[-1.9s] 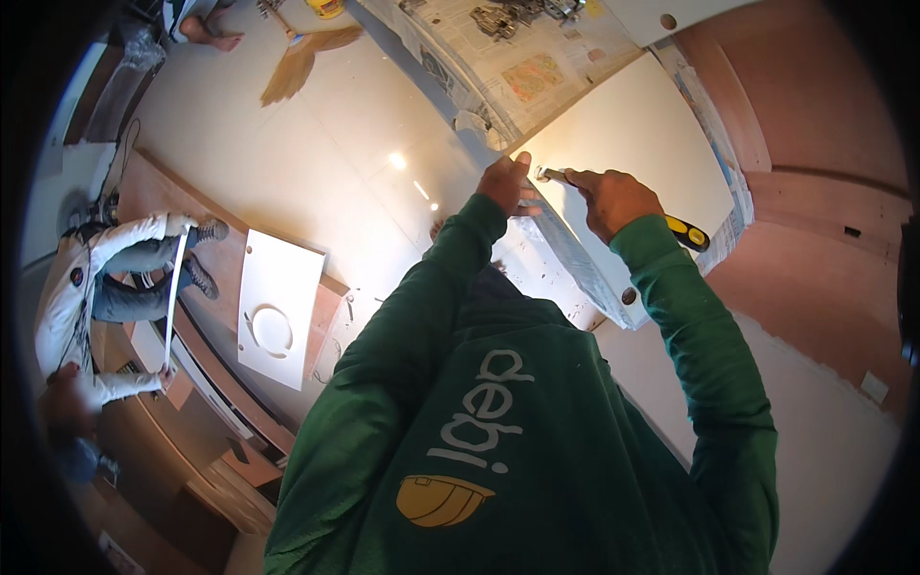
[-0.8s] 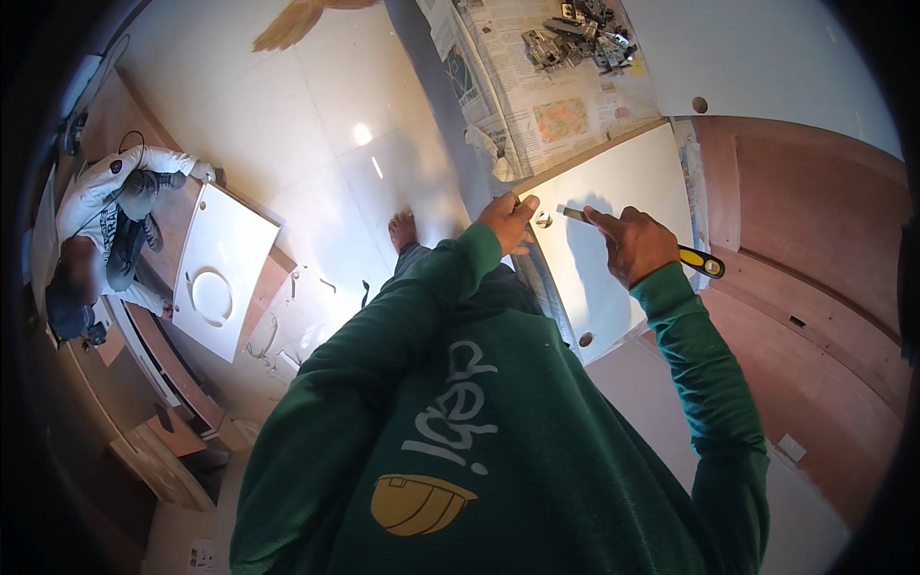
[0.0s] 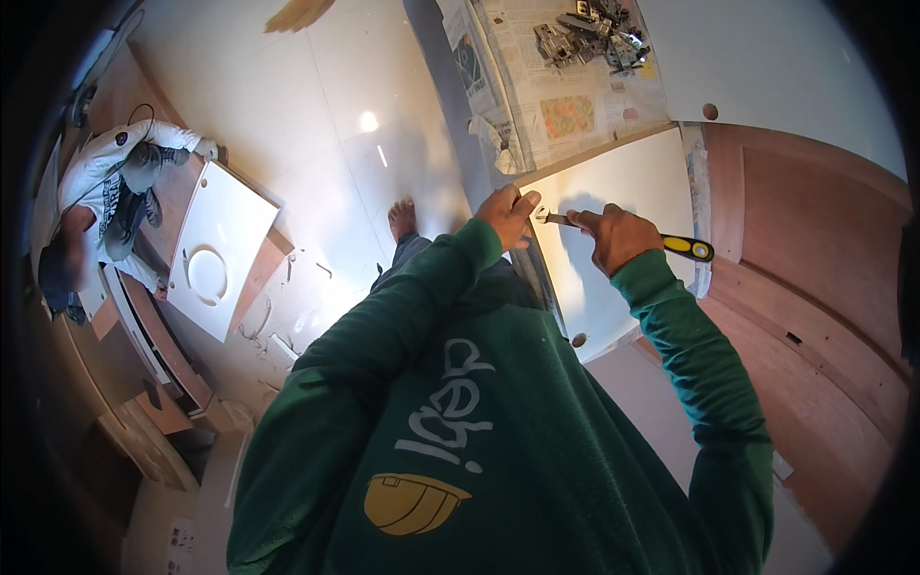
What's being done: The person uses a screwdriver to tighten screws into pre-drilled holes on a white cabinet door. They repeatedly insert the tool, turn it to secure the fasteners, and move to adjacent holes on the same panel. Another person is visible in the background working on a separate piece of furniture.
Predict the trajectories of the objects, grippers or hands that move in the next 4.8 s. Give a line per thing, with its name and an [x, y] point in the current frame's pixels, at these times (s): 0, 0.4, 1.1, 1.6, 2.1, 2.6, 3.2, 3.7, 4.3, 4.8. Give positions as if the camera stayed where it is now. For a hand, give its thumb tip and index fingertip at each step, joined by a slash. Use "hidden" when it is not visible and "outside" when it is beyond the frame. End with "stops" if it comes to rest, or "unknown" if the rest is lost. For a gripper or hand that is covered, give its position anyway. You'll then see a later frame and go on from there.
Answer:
chisel-like tool with black and yellow handle: [631, 234] [619, 182] [631, 228] [625, 211] [628, 243] [613, 267] [607, 277] [592, 275] [673, 338] [750, 303]
left hand: [536, 194]/[529, 209] [536, 196]/[529, 195] [535, 194]/[530, 189] [538, 197]/[527, 203] [536, 194]/[528, 193] [536, 195]/[525, 200] [531, 196]/[522, 203] [514, 184]/[490, 177] [689, 248]/[685, 226] [682, 269]/[681, 249]
right hand: [590, 229]/[578, 219] [579, 202]/[582, 202] [594, 222]/[583, 211] [579, 212]/[576, 206] [588, 233]/[576, 219] [574, 243]/[561, 227] [570, 252]/[567, 243] [573, 256]/[566, 242] [668, 205]/[665, 195] [744, 296]/[767, 270]

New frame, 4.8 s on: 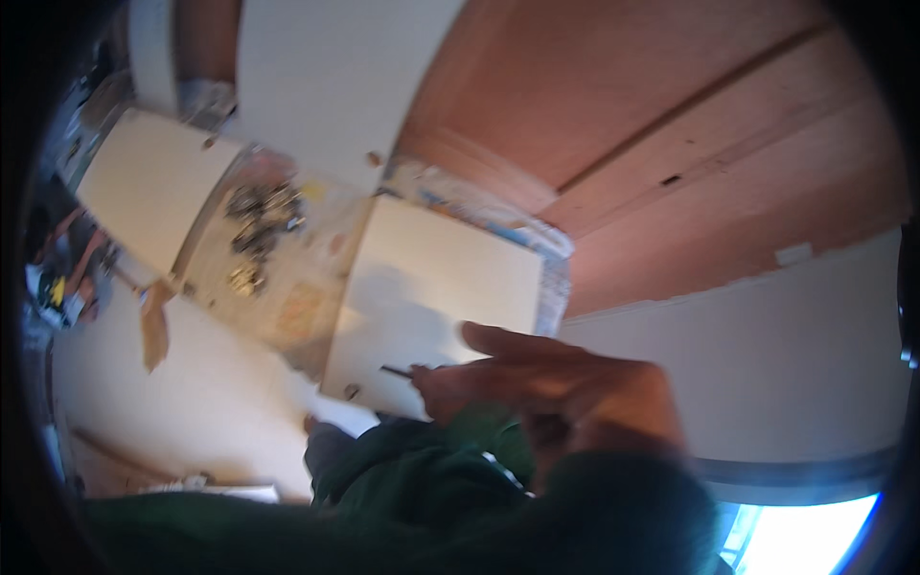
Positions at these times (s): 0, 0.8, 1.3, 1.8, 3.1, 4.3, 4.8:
chisel-like tool with black and yellow handle: [446, 391] [441, 419] [454, 409] [451, 400] [450, 410] [427, 452] [424, 458]
left hand: [453, 351]/[439, 336] [316, 389]/[319, 402] [360, 369]/[366, 380] [360, 371]/[368, 379] [357, 367]/[368, 385] [374, 381]/[381, 394] [373, 381]/[380, 393]
right hand: [437, 388]/[433, 341] [425, 412]/[417, 386] [426, 404]/[405, 381] [421, 397]/[402, 378] [412, 408]/[403, 386] [402, 430]/[404, 403] [404, 439]/[404, 405]

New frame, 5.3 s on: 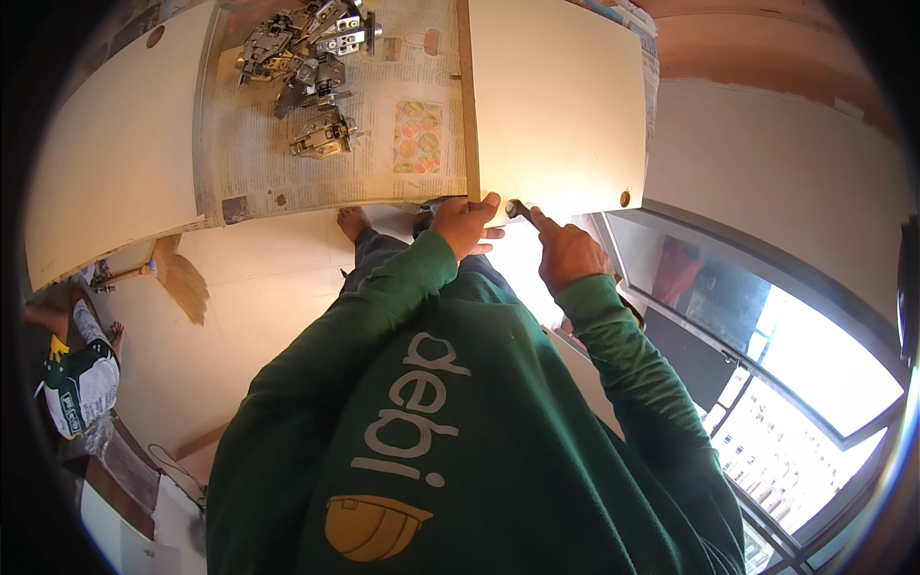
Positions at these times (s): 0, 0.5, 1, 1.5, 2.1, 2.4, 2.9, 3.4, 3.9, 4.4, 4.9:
chisel-like tool with black and yellow handle: [579, 264] [585, 261] [576, 265] [567, 270] [564, 273] [558, 274] [556, 278] [571, 268] [580, 262] stops
left hand: [497, 194]/[495, 203] [496, 190]/[494, 208] [498, 190]/[493, 203] [493, 194]/[490, 204] [494, 198]/[492, 209] [493, 199]/[491, 210] [492, 201]/[490, 213] [492, 199]/[490, 213] [493, 200]/[492, 212] [498, 209]/[496, 212] [495, 226]/[489, 216]
right hand: [550, 248]/[538, 211] [552, 244]/[542, 212] [541, 236]/[528, 214] [542, 244]/[536, 228] [537, 246]/[529, 232] [530, 245]/[523, 234] [526, 239]/[518, 232] [548, 248]/[535, 222] [538, 239]/[533, 222] stops

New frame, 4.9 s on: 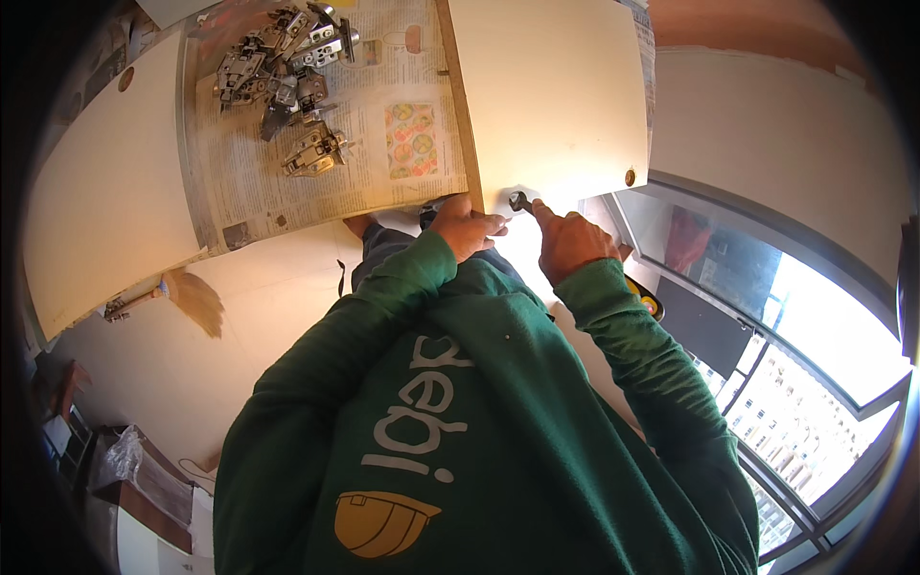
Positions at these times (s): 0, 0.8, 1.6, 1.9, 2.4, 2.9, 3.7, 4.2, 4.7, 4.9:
chisel-like tool with black and yellow handle: [589, 256] [589, 260] [589, 259] [597, 249] [598, 251] [593, 257] [578, 257] [561, 274] [558, 278] [551, 279]
left hand: [502, 219]/[494, 207] [502, 219]/[498, 207] [504, 219]/[500, 204] [505, 220]/[501, 207] [508, 216]/[508, 203] [505, 214]/[505, 202] [503, 214]/[500, 206] [496, 217]/[488, 212] [485, 217]/[472, 218] [487, 219]/[480, 222]
right hand: [551, 230]/[546, 212] [548, 237]/[542, 212] [549, 236]/[544, 216] [555, 227]/[551, 211] [564, 232]/[552, 202] [549, 234]/[548, 212] [543, 233]/[535, 227] [533, 233]/[517, 236] [535, 235]/[508, 229] [532, 237]/[508, 232]

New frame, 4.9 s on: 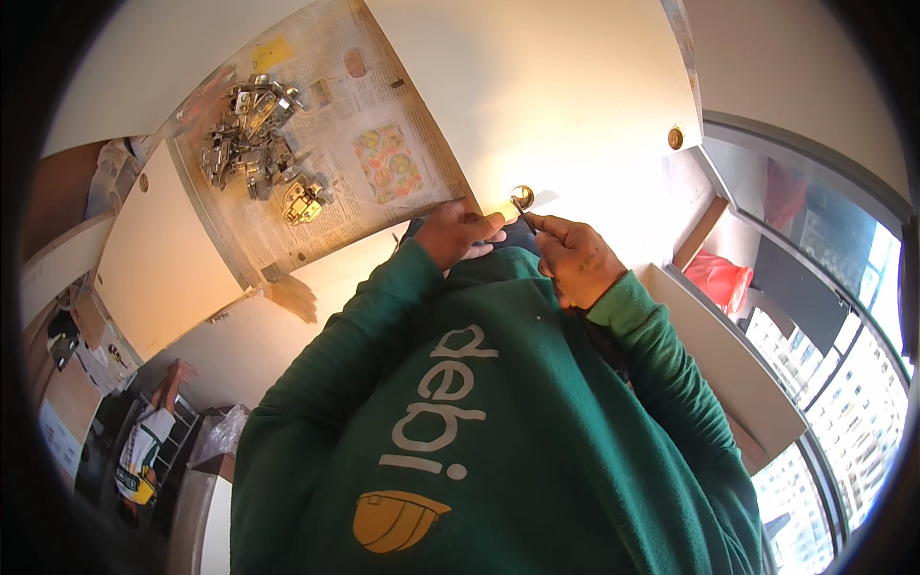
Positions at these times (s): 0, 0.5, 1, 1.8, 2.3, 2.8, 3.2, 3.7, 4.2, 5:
chisel-like tool with black and yellow handle: [574, 280] [554, 297] [560, 300] [565, 301] [557, 303] [632, 238] [609, 203] [618, 224] [616, 235] [613, 260]
left hand: [500, 218]/[504, 216] [508, 222]/[507, 224] [504, 224]/[501, 228] [503, 224]/[504, 224] [505, 223]/[504, 227] [478, 249]/[464, 242] [497, 223]/[502, 198] [503, 211]/[520, 196] stops
right hand: [544, 237]/[526, 228] [530, 246]/[524, 237] [536, 251]/[525, 246] [540, 248]/[534, 246] [524, 251]/[522, 239] [591, 231]/[575, 210] [541, 216]/[547, 218] [574, 220]/[566, 218] [569, 230]/[562, 220] [571, 243]/[567, 237]

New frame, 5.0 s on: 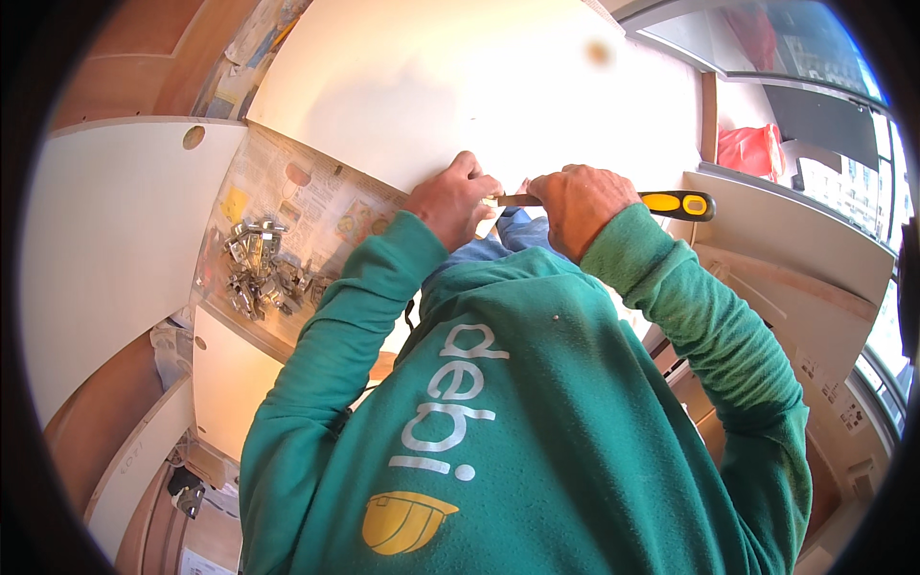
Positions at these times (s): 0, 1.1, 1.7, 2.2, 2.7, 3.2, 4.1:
chisel-like tool with black and yellow handle: [604, 201] [669, 234] [628, 227] [575, 249] [576, 250] [571, 143] [481, 110]
left hand: [489, 213]/[496, 194] outside [483, 219]/[469, 208] [498, 217]/[481, 202] [502, 222]/[483, 204] [505, 221]/[487, 199] [501, 211]/[476, 196]
right hand: [555, 209]/[552, 205] [643, 218]/[638, 212] [606, 218]/[588, 195] [552, 243]/[545, 216] [539, 231]/[538, 206] [523, 188]/[534, 178] [495, 173]/[491, 157]

